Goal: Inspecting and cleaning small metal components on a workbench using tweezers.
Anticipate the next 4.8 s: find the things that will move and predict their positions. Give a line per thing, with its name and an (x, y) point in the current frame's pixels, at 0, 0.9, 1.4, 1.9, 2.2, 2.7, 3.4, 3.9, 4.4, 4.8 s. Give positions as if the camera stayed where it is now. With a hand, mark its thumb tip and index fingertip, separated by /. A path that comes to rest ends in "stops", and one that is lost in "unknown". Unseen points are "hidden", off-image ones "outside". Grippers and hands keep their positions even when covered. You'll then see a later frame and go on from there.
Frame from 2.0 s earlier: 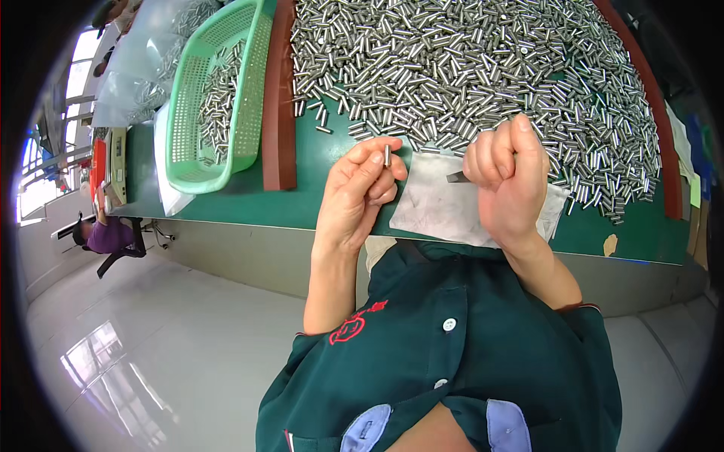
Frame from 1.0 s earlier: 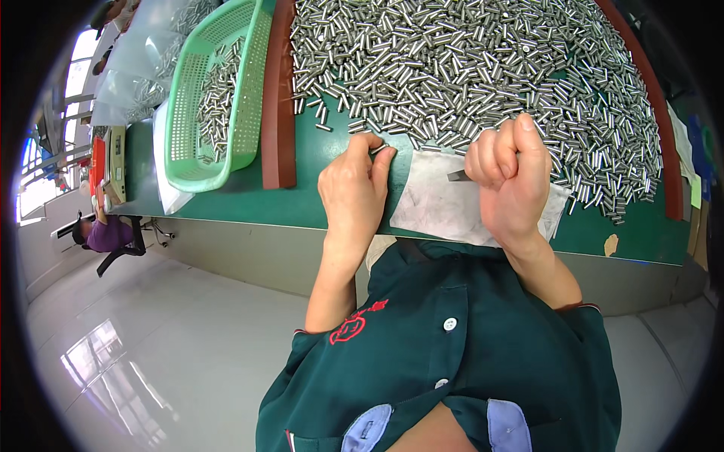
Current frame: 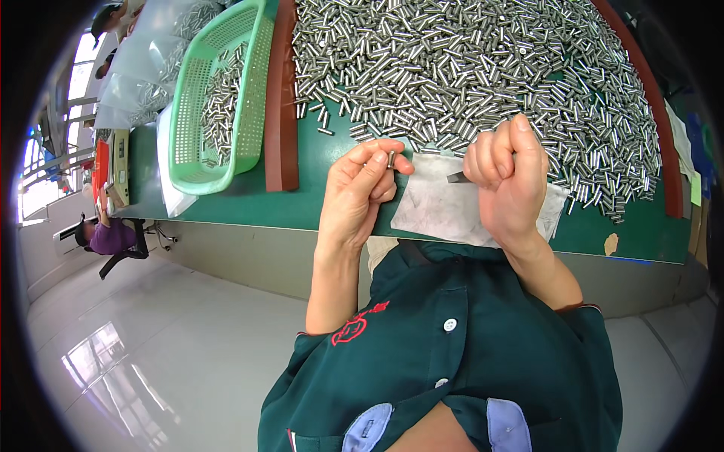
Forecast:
small steel pin: (391, 159) (425, 184) (437, 184) (437, 184) (437, 184) (425, 176) (406, 166) hidden hidden hidden
small steel pin: hidden (366, 153) (366, 153) (366, 153) (366, 153) (366, 153) (366, 153) (365, 151) (388, 165) (411, 161)
handful of small steel pins: hidden hidden hidden hidden hidden hidden (392, 187) (381, 185) (371, 183) (376, 179)
left hand: (381, 153)/(398, 146) (423, 191)/(418, 182) (428, 187)/(420, 187) (430, 189)/(422, 190) (430, 189)/(422, 193) (432, 185)/(425, 189) (385, 148)/(408, 153) (373, 154)/(354, 157) (372, 159)/(380, 162) (406, 165)/(408, 156)
right hand: (517, 118)/(508, 174) (527, 121)/(513, 174) (520, 117)/(508, 169) (519, 116)/(508, 168) (510, 124)/(496, 177) (483, 138)/(476, 187) unknown

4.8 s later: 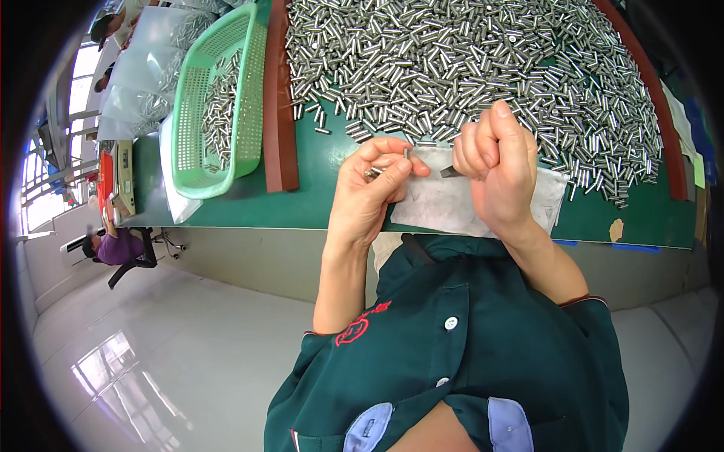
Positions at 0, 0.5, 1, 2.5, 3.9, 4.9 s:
dark flat metal tool with taped handle: (450, 172) (450, 172) (451, 171) hidden hidden (501, 176)
handful of small steel pins: (372, 174) (373, 173) (380, 179) (372, 173) (361, 162) (359, 159)
left hand: (401, 159)/(403, 150) (398, 156)/(410, 147) (361, 155)/(382, 168) (359, 147)/(380, 154) (378, 154)/(386, 149) (377, 152)/(385, 143)

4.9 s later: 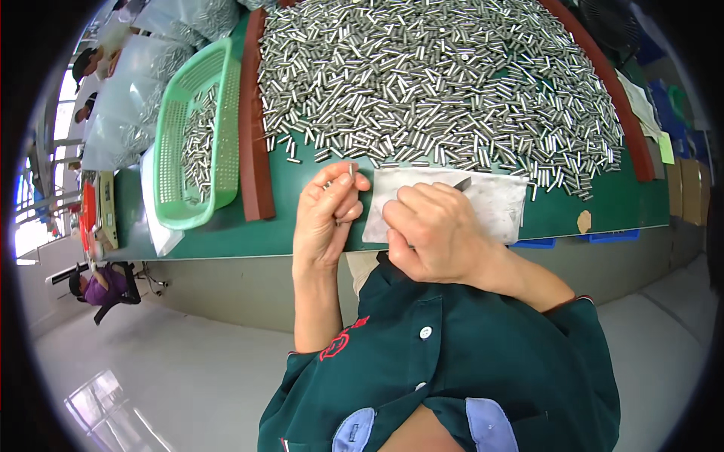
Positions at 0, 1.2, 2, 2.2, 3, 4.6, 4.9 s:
dark flat metal tool with taped handle: (460, 186) (430, 190) stops
slim silver utility knife: hidden hidden hidden hidden (671, 294) (450, 83) (444, 90)
small steel pin: (351, 171) hidden (412, 88) (408, 88) (418, 91) (400, 83) hidden
left hand: (344, 176)/(351, 167) (355, 70)/(372, 62) (399, 91)/(408, 91) (396, 91)/(407, 90) (402, 95)/(413, 92) (392, 85)/(404, 83) unknown
right hand: (395, 231)/(405, 227) (601, 196)/(607, 190) (599, 175)/(601, 167) (602, 186)/(605, 179) (647, 301)/(647, 293) (484, 101)/(472, 78) (477, 108)/(466, 86)

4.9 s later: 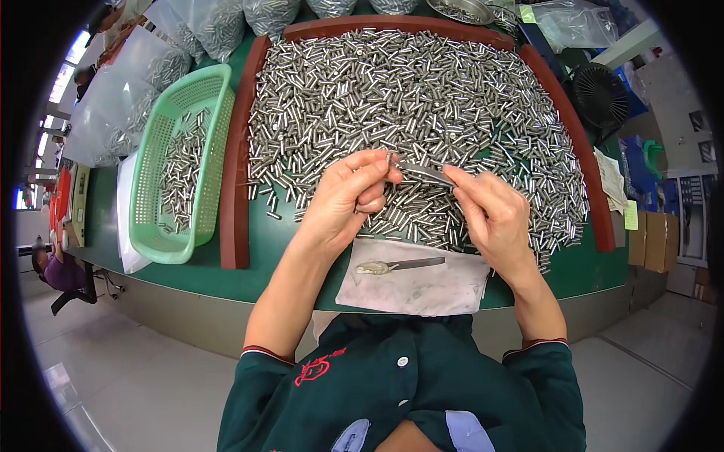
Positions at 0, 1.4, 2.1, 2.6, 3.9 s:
slim silver utility knife: (428, 173) (418, 176) (261, 337) (254, 343) (243, 341)
small steel pin: hidden (381, 167) (240, 345) (238, 348) (229, 347)
right hand: (455, 193)/(449, 172) (452, 198)/(446, 175) (293, 333)/(268, 332) (281, 340)/(258, 337) (269, 339)/(248, 335)

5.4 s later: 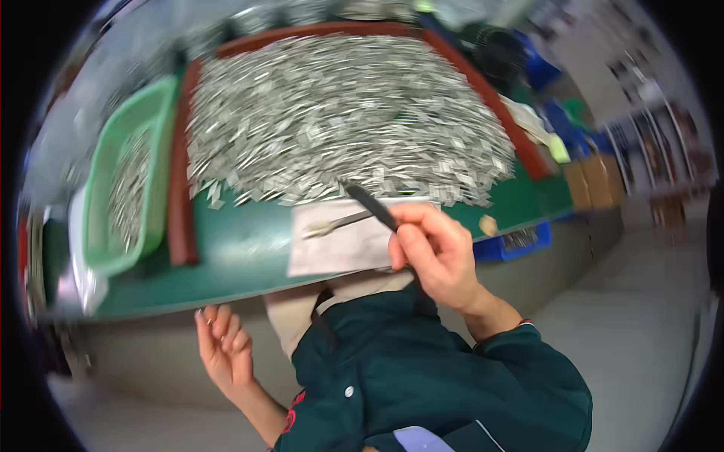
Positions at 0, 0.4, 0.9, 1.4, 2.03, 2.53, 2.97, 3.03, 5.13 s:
dark flat metal tool with taped handle: (338, 223) (338, 223) (338, 223) (338, 223) (338, 223) (371, 185) (362, 206) (358, 205) (341, 207)
slim silver utility knife: (371, 206) (557, 264) hidden hidden hidden hidden hidden hidden hidden
small steel pin: hidden hidden hidden hidden (287, 228) (310, 231) (325, 225) stops
left hand: (194, 314)/(205, 324) (238, 210)/(245, 230) (236, 211)/(250, 223) (261, 221)/(276, 228) (276, 230)/(281, 231) (303, 237)/(300, 231) (322, 231)/(319, 226) stops
right hand: (399, 237)/(385, 220) (548, 274)/(548, 262) (509, 219)/(508, 221) (511, 212)/(507, 207) (457, 252)/(460, 236) (362, 196)/(359, 183) (417, 142)/(392, 188) (415, 141)/(390, 188) (386, 142)/(380, 189)

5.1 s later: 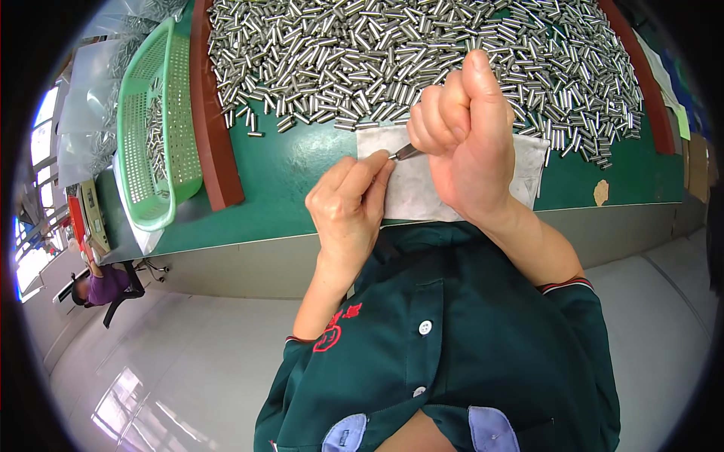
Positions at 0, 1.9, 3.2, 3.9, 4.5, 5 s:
small steel pin: hidden hidden hidden hidden (324, 143) (305, 139)
left hand: (381, 165)/(379, 157) (356, 114)/(334, 116) (303, 126)/(326, 114) (313, 157)/(296, 153) (321, 155)/(311, 152) (292, 140)/(307, 129)
right hand: (481, 59)/(467, 131) (457, 82)/(450, 149) (463, 82)/(455, 152) (463, 81)/(456, 151) (457, 79)/(457, 151) (458, 83)/(460, 149)

